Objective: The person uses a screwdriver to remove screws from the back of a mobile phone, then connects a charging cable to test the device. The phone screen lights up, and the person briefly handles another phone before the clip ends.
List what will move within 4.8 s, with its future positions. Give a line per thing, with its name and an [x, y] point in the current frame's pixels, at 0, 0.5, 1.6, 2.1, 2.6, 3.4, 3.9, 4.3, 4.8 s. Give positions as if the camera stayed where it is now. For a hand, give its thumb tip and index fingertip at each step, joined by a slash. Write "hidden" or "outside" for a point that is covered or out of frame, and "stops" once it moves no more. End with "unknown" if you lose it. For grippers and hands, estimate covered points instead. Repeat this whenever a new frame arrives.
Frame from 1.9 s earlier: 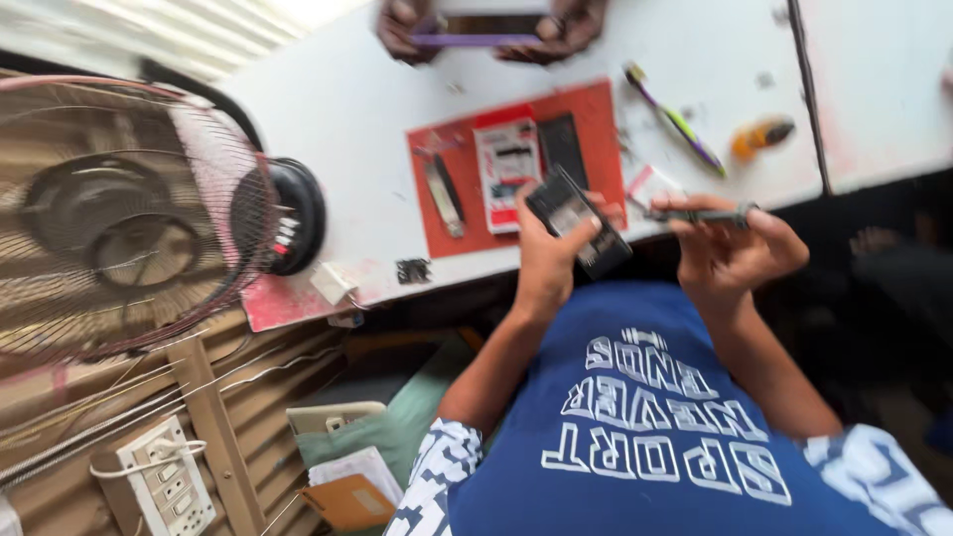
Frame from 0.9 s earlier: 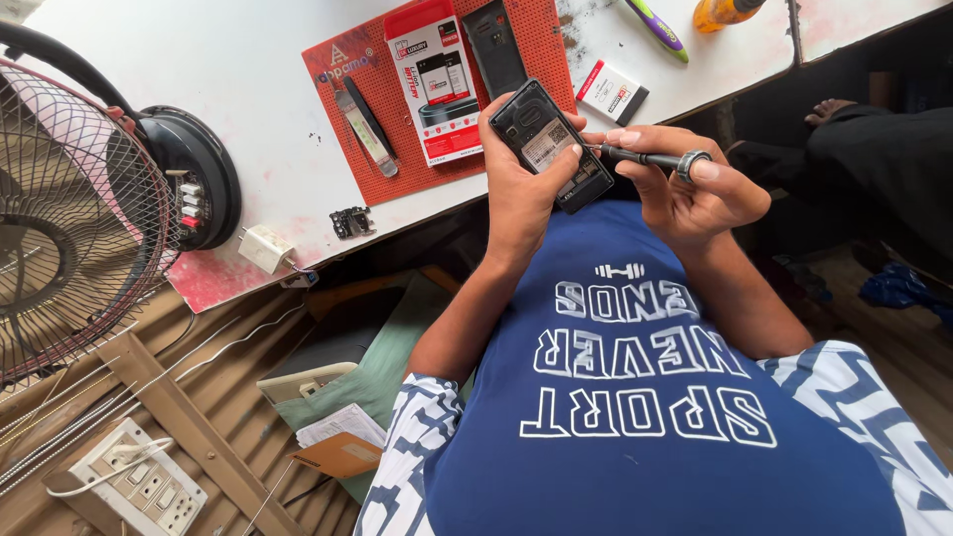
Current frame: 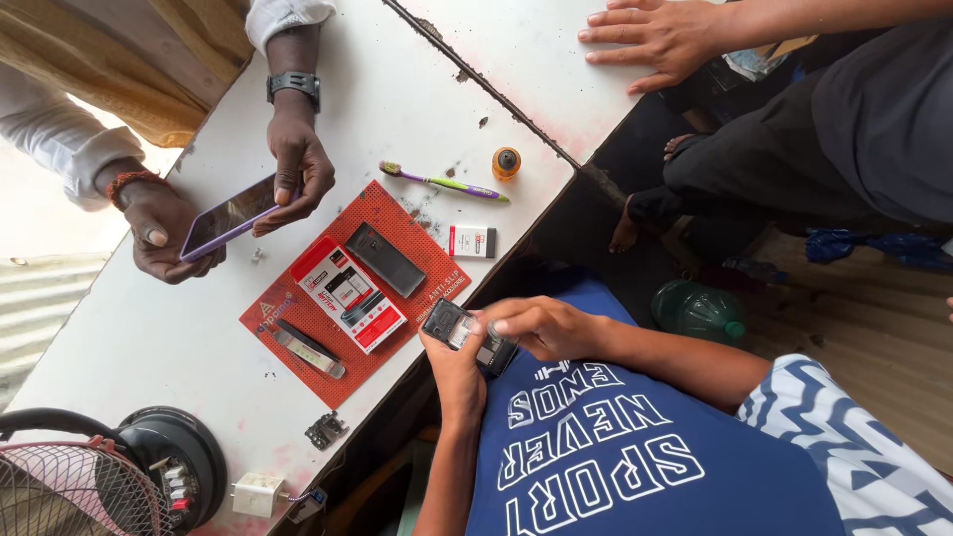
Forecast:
black keypad phone: [468, 337] [469, 337] [466, 329] [468, 322] [451, 323] [425, 303] [404, 303] [439, 263] [459, 238]
small metal screwdriver: [488, 325] [496, 327] [484, 329] [467, 332] [423, 226] [362, 238] stops
white and red phone battery: [472, 241] [472, 241] [472, 241] [472, 241] [474, 241] [476, 240] [321, 199] [530, 136] [501, 237]
left hand: [480, 325]/[450, 310] [482, 325]/[450, 311] [481, 320]/[450, 304] [478, 309]/[449, 294] [460, 314]/[434, 294] [427, 304]/[411, 276] [408, 309]/[386, 279] [422, 280]/[414, 236] [418, 256]/[438, 210]
right hand: [499, 344]/[504, 328] [506, 344]/[513, 328] [503, 335]/[502, 325] [495, 325]/[493, 316] [434, 251]/[427, 230] [494, 255]/[482, 217] [349, 234]/[335, 194] [539, 150]/[534, 79] [496, 240]/[516, 204]

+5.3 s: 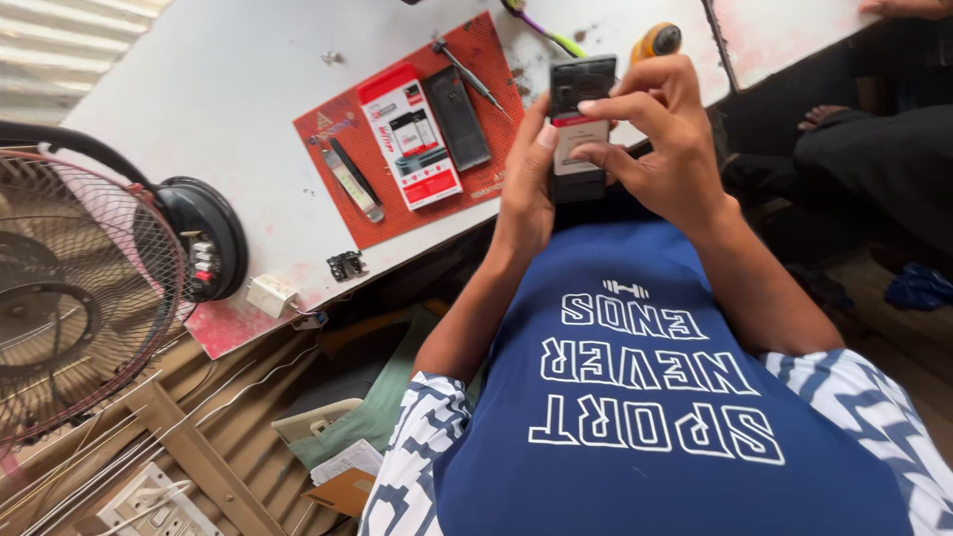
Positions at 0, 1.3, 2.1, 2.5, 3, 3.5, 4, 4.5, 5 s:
black keypad phone: [581, 128] [560, 227] [631, 202] [606, 217] [601, 242] [609, 248] [562, 169] [557, 160] [559, 152]
white charging cable: hidden hidden hidden hidden hidden [445, 184] [493, 190] [521, 188] [525, 185]
left hand: [543, 128]/[566, 84] [536, 254]/[529, 232] [544, 232]/[542, 234] [548, 218]/[553, 218] [479, 182]/[457, 183] [471, 165]/[466, 158] [505, 184]/[499, 168] [530, 185]/[521, 174] [532, 183]/[528, 171]
right hand: [574, 154]/[590, 108] [573, 241]/[561, 213] [600, 239]/[622, 206] [602, 225]/[600, 205] [601, 252]/[596, 231] [609, 257]/[605, 236] [556, 179]/[591, 130] [558, 149]/[564, 131] [557, 149]/[586, 103]

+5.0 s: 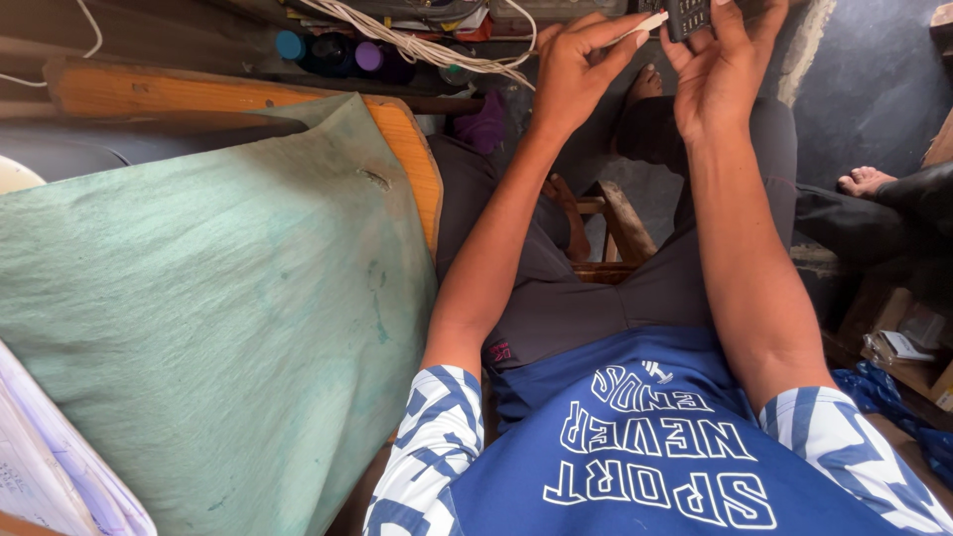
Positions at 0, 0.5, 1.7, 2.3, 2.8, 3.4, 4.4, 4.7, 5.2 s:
black keypad phone: [697, 13] [696, 10] [672, 22] [632, 6] outside [527, 6] [499, 8] [493, 10] [478, 18]
white charging cable: [636, 28] [631, 32] [614, 36] [512, 41] [492, 27] [521, 88] [508, 83] [508, 83] [500, 93]
left hand: [649, 30]/[659, 3] [644, 33]/[651, 12] [630, 32]/[633, 5] [629, 10]/outside outside [514, 19]/[508, 11] [488, 14]/[487, 4] [484, 16]/[481, 5] [477, 18]/outside
right hand: outside outside outside outside [620, 29]/outside [645, 142]/[656, 116] [625, 148]/[624, 128] [622, 149]/[620, 129] [608, 145]/[606, 126]

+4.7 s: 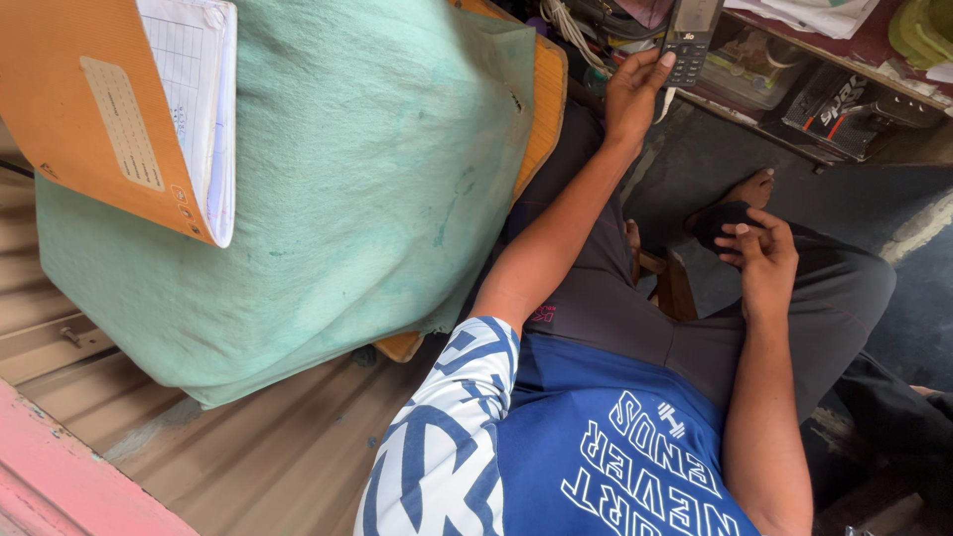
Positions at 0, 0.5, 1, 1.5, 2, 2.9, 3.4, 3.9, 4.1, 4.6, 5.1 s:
black keypad phone: [691, 33] [675, 33] [680, 26] [704, 38] [682, 49] [672, 62] [665, 58] [666, 61] [665, 62] [661, 63] [657, 64]
white charging cable: [666, 104] [655, 109] [688, 97] [704, 94] [684, 109] [681, 116] [673, 113] [684, 121] [684, 121] [683, 122] [674, 109]
left hand: [682, 33]/[680, 25] [675, 31]/[675, 11] [695, 17]/outside [710, 30]/[704, 13] [698, 13]/outside [683, 34]/[679, 1] [677, 27]/[672, 16] [674, 35]/[669, 25] [673, 37]/[666, 28] [667, 34]/[661, 31] [660, 28]/[656, 14]
right hand: [740, 214]/[746, 196] [732, 202]/[736, 185] [704, 156]/[711, 140] [705, 36]/[688, 45] [681, 62]/[673, 65] [676, 71]/[677, 79] [665, 79]/[668, 75] [675, 75]/[680, 79] [675, 73]/[681, 79] [672, 71]/[682, 79] [675, 61]/[675, 65]

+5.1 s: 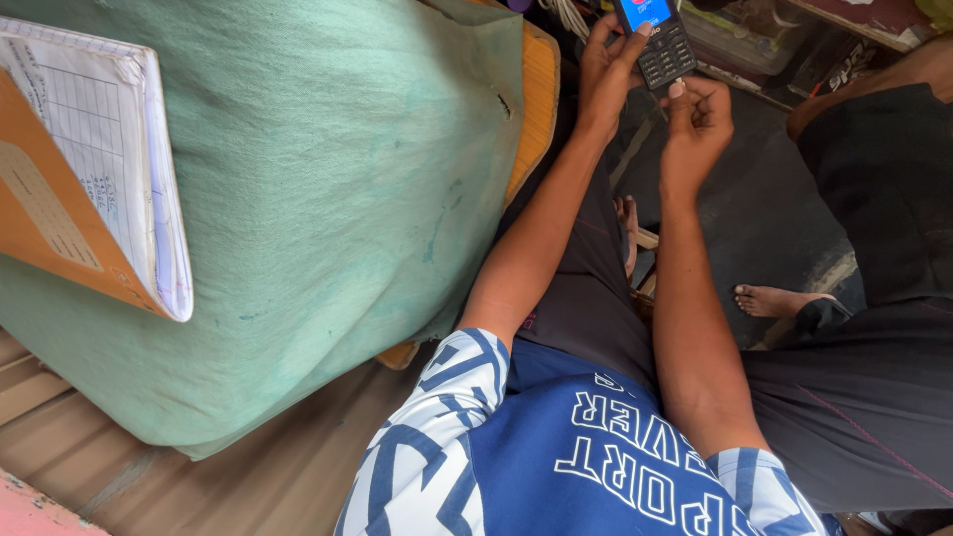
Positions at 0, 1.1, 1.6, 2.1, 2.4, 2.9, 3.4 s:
black keypad phone: [657, 34] [658, 45] [652, 43] [650, 51] [650, 55] [675, 82] [665, 96]
white charging cable: [677, 91] [675, 92] [675, 90] [677, 95] [696, 77] [729, 63] [668, 127]
right hand: [680, 36]/[679, 40] [671, 44]/[676, 49] [669, 43]/[675, 46] [671, 39]/[679, 43] [703, 35]/[708, 29] [760, 66]/[732, 36] [721, 26]/[674, 19]

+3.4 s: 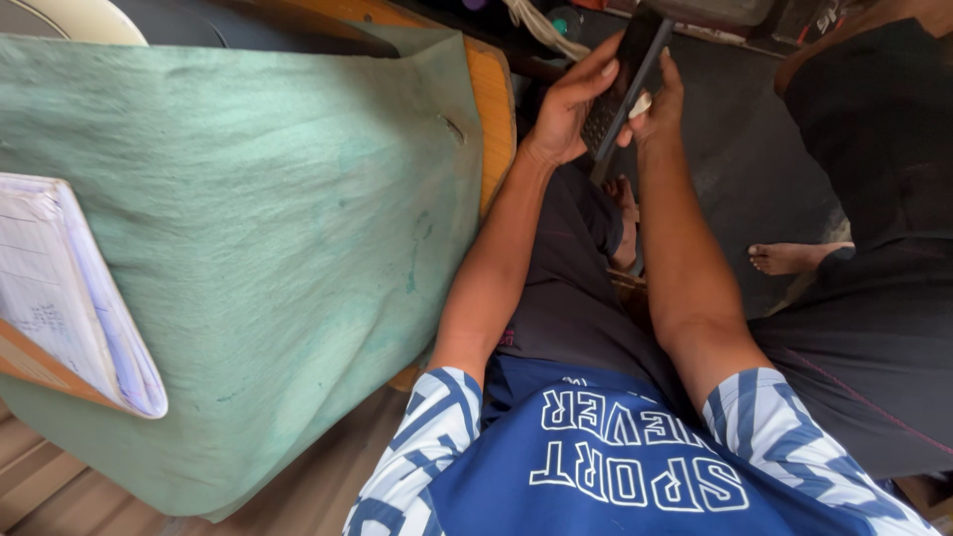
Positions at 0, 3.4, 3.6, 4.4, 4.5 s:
black keypad phone: [625, 82] hidden hidden outside outside
white charging cable: [640, 106] [660, 39] [657, 40] [641, 32] [639, 31]
right hand: outside outside/[636, 22] outside/[634, 28] outside/[622, 4] outside/[621, 6]

